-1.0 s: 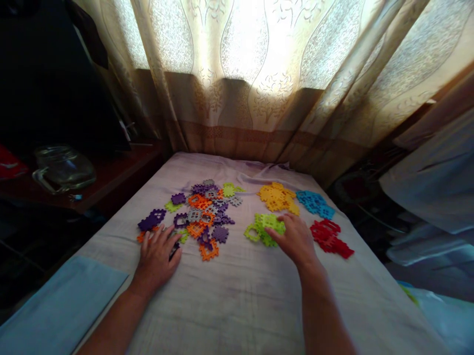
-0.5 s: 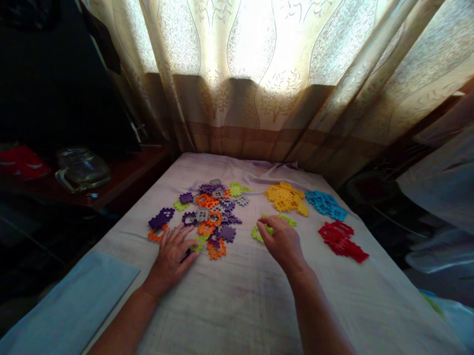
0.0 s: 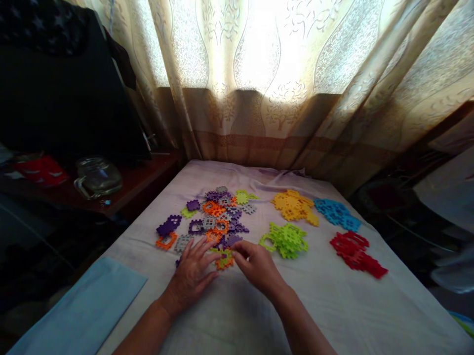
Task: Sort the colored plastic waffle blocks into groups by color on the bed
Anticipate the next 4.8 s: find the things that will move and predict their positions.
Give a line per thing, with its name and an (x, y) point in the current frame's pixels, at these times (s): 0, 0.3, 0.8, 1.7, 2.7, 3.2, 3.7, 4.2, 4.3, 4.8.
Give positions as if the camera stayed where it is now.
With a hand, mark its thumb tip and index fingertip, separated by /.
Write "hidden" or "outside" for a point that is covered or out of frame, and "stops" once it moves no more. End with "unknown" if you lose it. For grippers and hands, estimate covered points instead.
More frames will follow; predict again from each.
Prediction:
lime green solid block: (187, 212) (187, 212) (187, 212) (210, 225) hidden hidden hidden hidden hidden hidden
lime green solid block: (242, 197) (242, 197) (242, 197) (242, 197) (242, 197) (242, 197) (235, 195) (244, 221) stops
left hand: (212, 269)/(219, 255) (208, 251)/(212, 242) (184, 217)/(184, 212) (207, 232)/(202, 233) (203, 238)/(204, 229) (196, 233)/(197, 223) (198, 232)/(199, 223) (197, 232)/(198, 223) (195, 231)/(197, 223) (193, 230)/(195, 221)
right hand: (237, 252)/(232, 255) (262, 239)/(257, 241) (232, 258)/(229, 256) (260, 238)/(254, 224) (260, 218)/(257, 212) (202, 203)/(208, 197) (232, 198)/(236, 194) (235, 201)/(237, 203) (232, 194)/(233, 192) (227, 185)/(230, 186)

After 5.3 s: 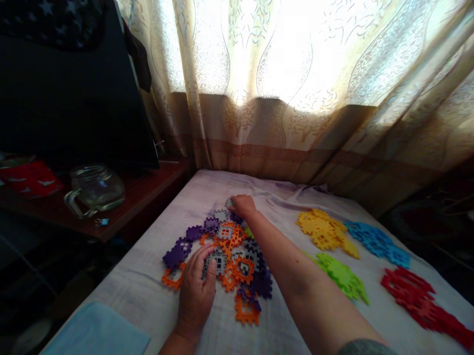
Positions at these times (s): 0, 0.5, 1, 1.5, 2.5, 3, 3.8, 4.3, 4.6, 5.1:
lime green solid block: (270, 249) (270, 249) (272, 245) (306, 255) hidden hidden hidden hidden hidden hidden
lime green triangular block: hidden hidden hidden (272, 245) (291, 240) hidden hidden hidden hidden hidden
small lime green waffle block: (249, 233) (249, 233) (249, 233) (249, 233) (249, 233) (249, 233) (249, 226) (303, 253) hidden hidden
gray square waffle block: (230, 203) (269, 230) stops
left hand: (211, 263)/(213, 249) (212, 261)/(213, 249) (213, 261)/(212, 248) (213, 261)/(211, 249) (213, 261)/(212, 248) (213, 261)/(212, 248) (212, 261)/(212, 249) (213, 261)/(212, 248) (218, 266)/(220, 251) (283, 291)/(283, 262)
right hand: (229, 206)/(231, 201) (272, 227)/(268, 225) (270, 251)/(270, 238) (316, 246)/(311, 236) (299, 249)/(298, 248) (322, 252)/(313, 246) (248, 232)/(255, 225) (306, 264)/(307, 255) (332, 281)/(326, 265) (341, 303)/(361, 277)

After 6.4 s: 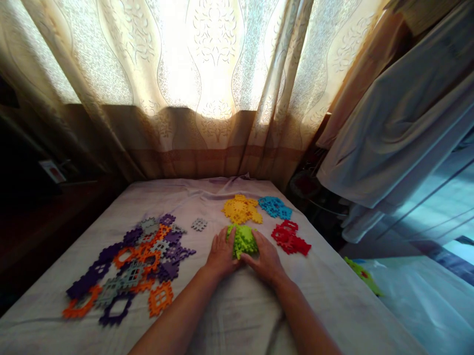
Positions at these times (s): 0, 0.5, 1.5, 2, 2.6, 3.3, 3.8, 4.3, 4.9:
pile of lime green blocks: (242, 242) (234, 241) (202, 232) (195, 215) (200, 209) (198, 206) (201, 209) stops
orange ring block: (81, 304) (81, 304) (81, 304) (81, 304) (81, 304) (81, 304) (81, 304) (84, 322) (89, 351)
left hand: (243, 260)/(234, 230) (234, 264)/(229, 227) (184, 238)/(188, 230) (179, 239)/(182, 229) (179, 240)/(180, 229) (179, 239)/(180, 229) (180, 240)/(181, 229) (129, 240)/(128, 232) (106, 291)/(105, 276)
right hand: (244, 255)/(251, 231) (232, 258)/(237, 228) (197, 250)/(205, 226) (197, 218)/(204, 205) (187, 221)/(187, 212) (194, 211)/(199, 203) (199, 215)/(202, 207) (200, 287)/(196, 272) (185, 326)/(180, 307)

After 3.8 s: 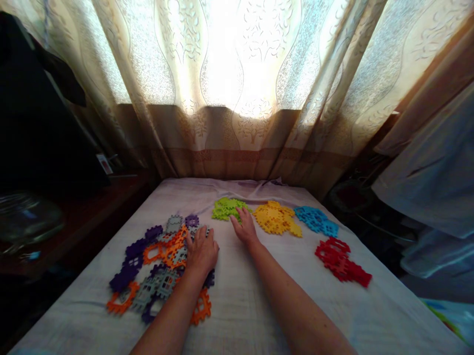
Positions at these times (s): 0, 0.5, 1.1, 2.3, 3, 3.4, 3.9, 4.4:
orange window block: (201, 307) (201, 307) (201, 307) (201, 307) (216, 307) (286, 287) (287, 293) (287, 293)
orange ring block: (122, 299) (126, 320) (133, 353) outside outside outside outside outside
left hand: (213, 241)/(213, 229) (167, 235)/(165, 226) (147, 284)/(146, 268) (134, 308)/(136, 289) (133, 307)/(135, 287) (145, 311)/(150, 288) (144, 312)/(150, 289) (149, 313)/(154, 291)
right hand: (231, 217)/(234, 209) (237, 299)/(232, 280) (225, 342)/(218, 317) (245, 337)/(239, 311) (219, 313)/(223, 303) (282, 288)/(284, 276) outside outside

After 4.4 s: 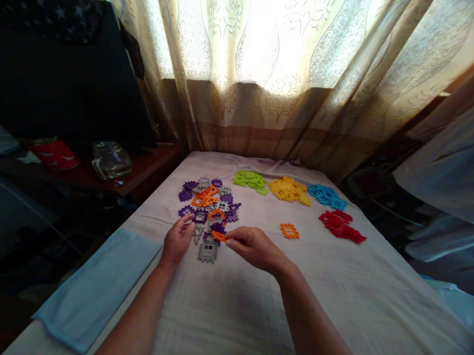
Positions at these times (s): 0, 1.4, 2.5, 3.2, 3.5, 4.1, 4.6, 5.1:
orange frame block: (216, 215) (218, 217) (287, 229) hidden hidden hidden hidden hidden
orange window block: hidden hidden (217, 223) (273, 219) (276, 227) hidden hidden hidden
orange waffle block: hidden hidden hidden hidden hidden (212, 194) (232, 206) hidden
left hand: (193, 224)/(193, 217) (195, 228)/(194, 229) (207, 239)/(211, 230) (207, 238)/(210, 229) (206, 239)/(211, 229) (199, 226)/(201, 221) (200, 226)/(201, 222) (195, 222)/(196, 217)
right hand: (227, 242)/(221, 244) (225, 214)/(224, 215) (218, 229)/(219, 229) (277, 211)/(276, 217) (280, 209)/(277, 210) (210, 207)/(207, 201) (237, 209)/(236, 204) (308, 228)/(301, 224)

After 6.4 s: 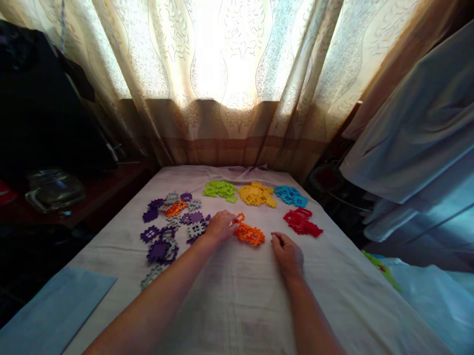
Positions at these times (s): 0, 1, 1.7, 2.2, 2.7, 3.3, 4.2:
orange waffle block: (173, 210) (170, 208) (220, 209) (240, 222) (240, 222) (240, 222) hidden
orange waffle block: hidden hidden (171, 210) (171, 210) (175, 210) (174, 211) (240, 223)
left hand: (236, 224)/(237, 224) (171, 213)/(171, 211) (218, 214)/(219, 214) (216, 216)/(213, 212) (172, 215)/(171, 214) (171, 214)/(171, 217) (217, 214)/(218, 212)

